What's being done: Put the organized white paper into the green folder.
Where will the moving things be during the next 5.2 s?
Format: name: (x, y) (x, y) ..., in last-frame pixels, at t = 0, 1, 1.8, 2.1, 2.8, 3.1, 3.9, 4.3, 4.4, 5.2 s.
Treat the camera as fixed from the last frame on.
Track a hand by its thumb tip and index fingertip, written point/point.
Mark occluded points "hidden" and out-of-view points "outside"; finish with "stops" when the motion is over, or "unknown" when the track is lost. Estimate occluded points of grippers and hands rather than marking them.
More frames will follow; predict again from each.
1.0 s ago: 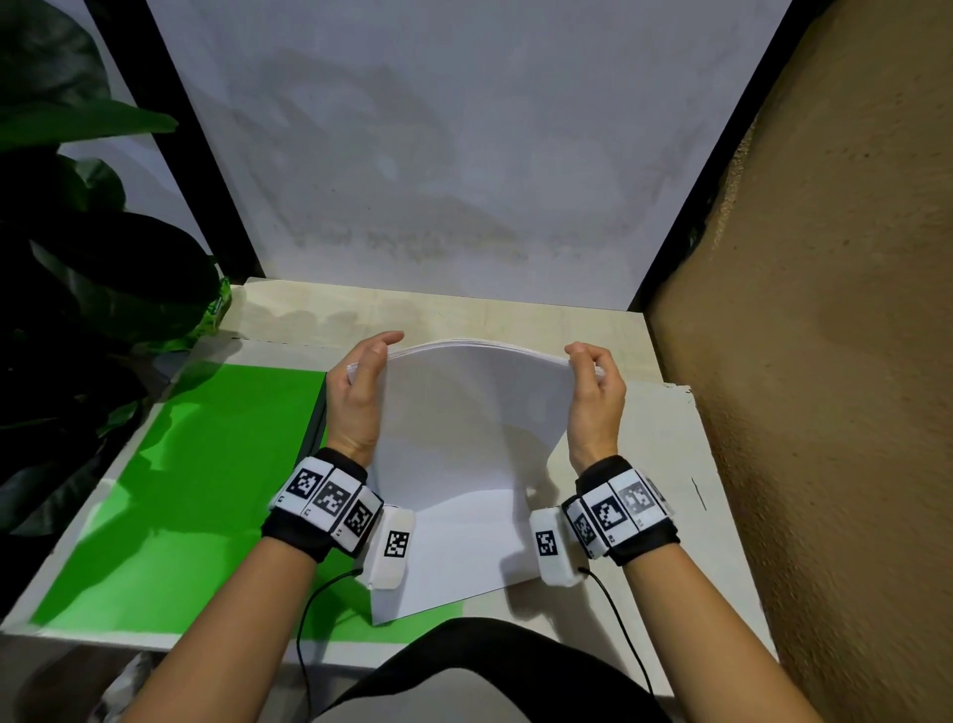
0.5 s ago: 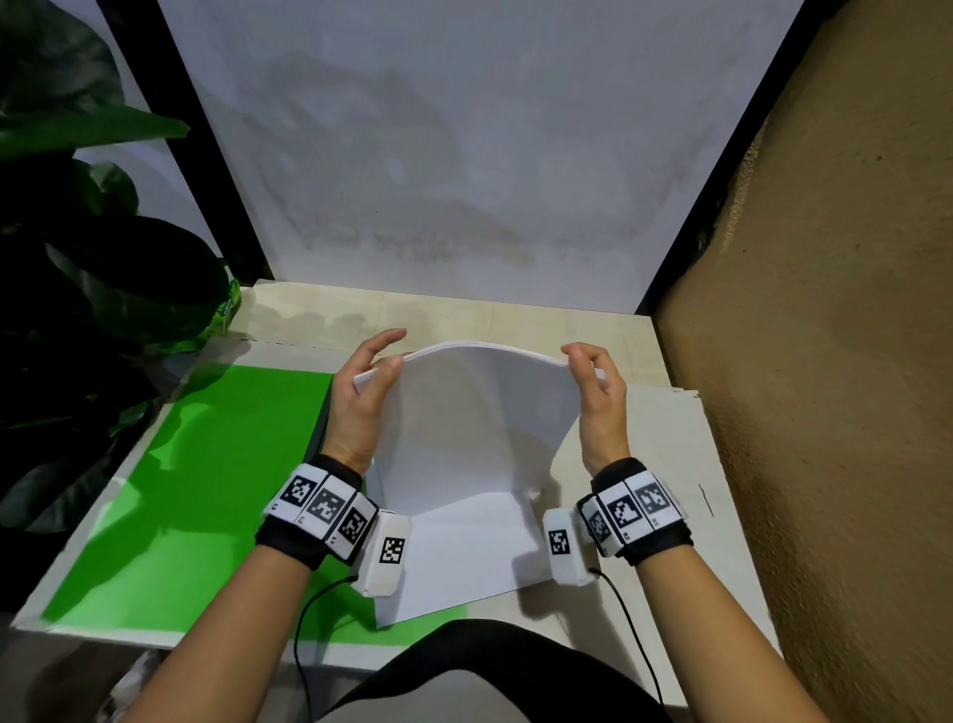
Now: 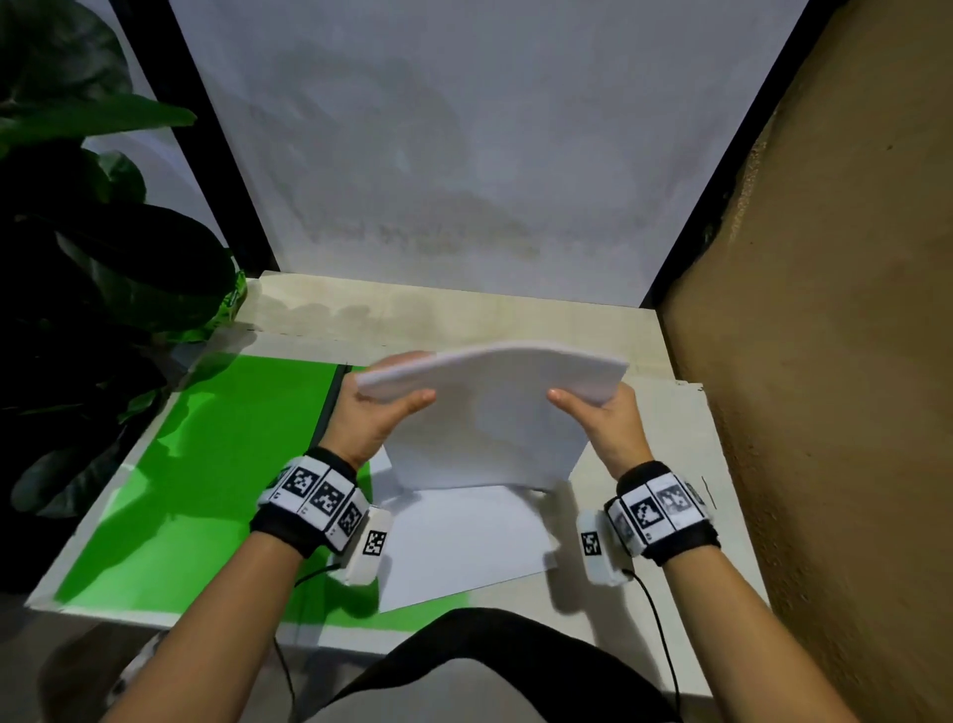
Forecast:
stack of white paper: (485, 417) (534, 472) (522, 465) (516, 413) (490, 380) (474, 343) (493, 421) (490, 426) (491, 425) (496, 417)
single white paper sheet: (459, 526) (428, 472) hidden hidden hidden hidden hidden hidden hidden hidden
left hand: (433, 398)/(435, 369) (425, 499)/(358, 487) (462, 459)/(441, 426) (455, 423)/(449, 380) (409, 383)/(398, 338) (417, 379)/(407, 343) (446, 372)/(443, 337) (420, 342)/(442, 331) (419, 345)/(442, 330) (436, 425)/(424, 412)
right hand: (551, 394)/(557, 377) (583, 462)/(586, 454) (571, 457)/(579, 463) (575, 418)/(563, 409) (548, 440)/(545, 427) (558, 414)/(546, 393) (556, 373)/(559, 370) (578, 347)/(588, 391) (580, 351)/(589, 393) (537, 428)/(541, 414)

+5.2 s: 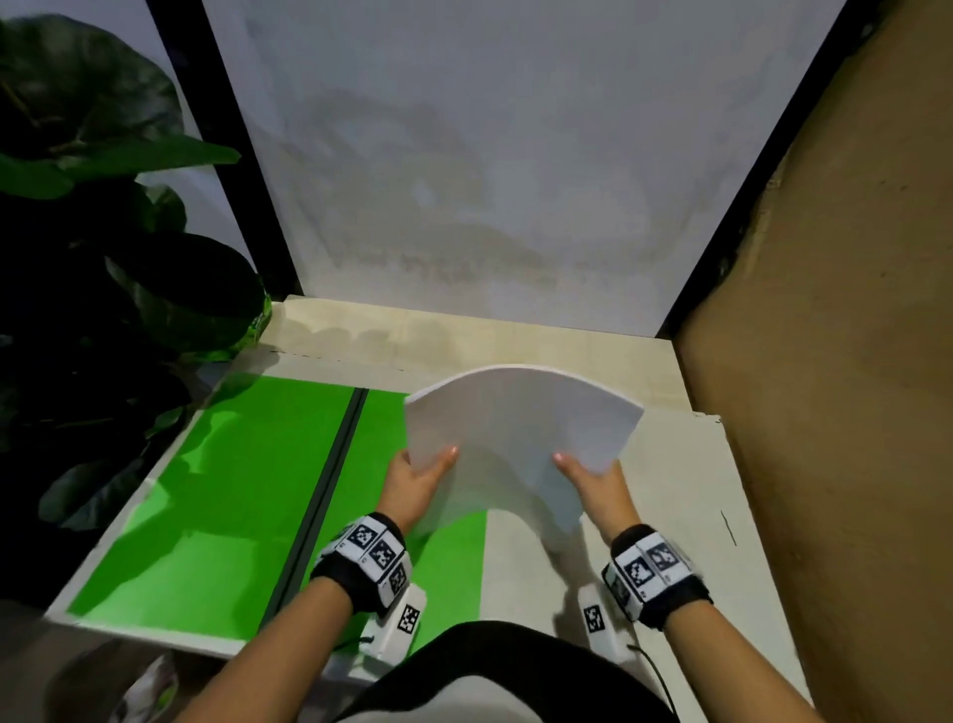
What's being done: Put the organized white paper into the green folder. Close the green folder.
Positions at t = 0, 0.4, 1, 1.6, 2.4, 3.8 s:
stack of white paper: (512, 444) (485, 453) (404, 501) (395, 513) (406, 514) hidden
green folder: (320, 496) (320, 496) (293, 489) (282, 491) (212, 495) (408, 462)
left hand: (454, 450)/(442, 437) (412, 446)/(398, 424) (190, 522)/(135, 518) (186, 521)/(117, 512) (157, 476)/(158, 474) (387, 491)/(378, 459)
right hand: (553, 457)/(558, 442) (539, 467)/(540, 454) (438, 510)/(468, 509) (434, 529)/(465, 529) (456, 535)/(482, 531) (521, 510)/(540, 485)

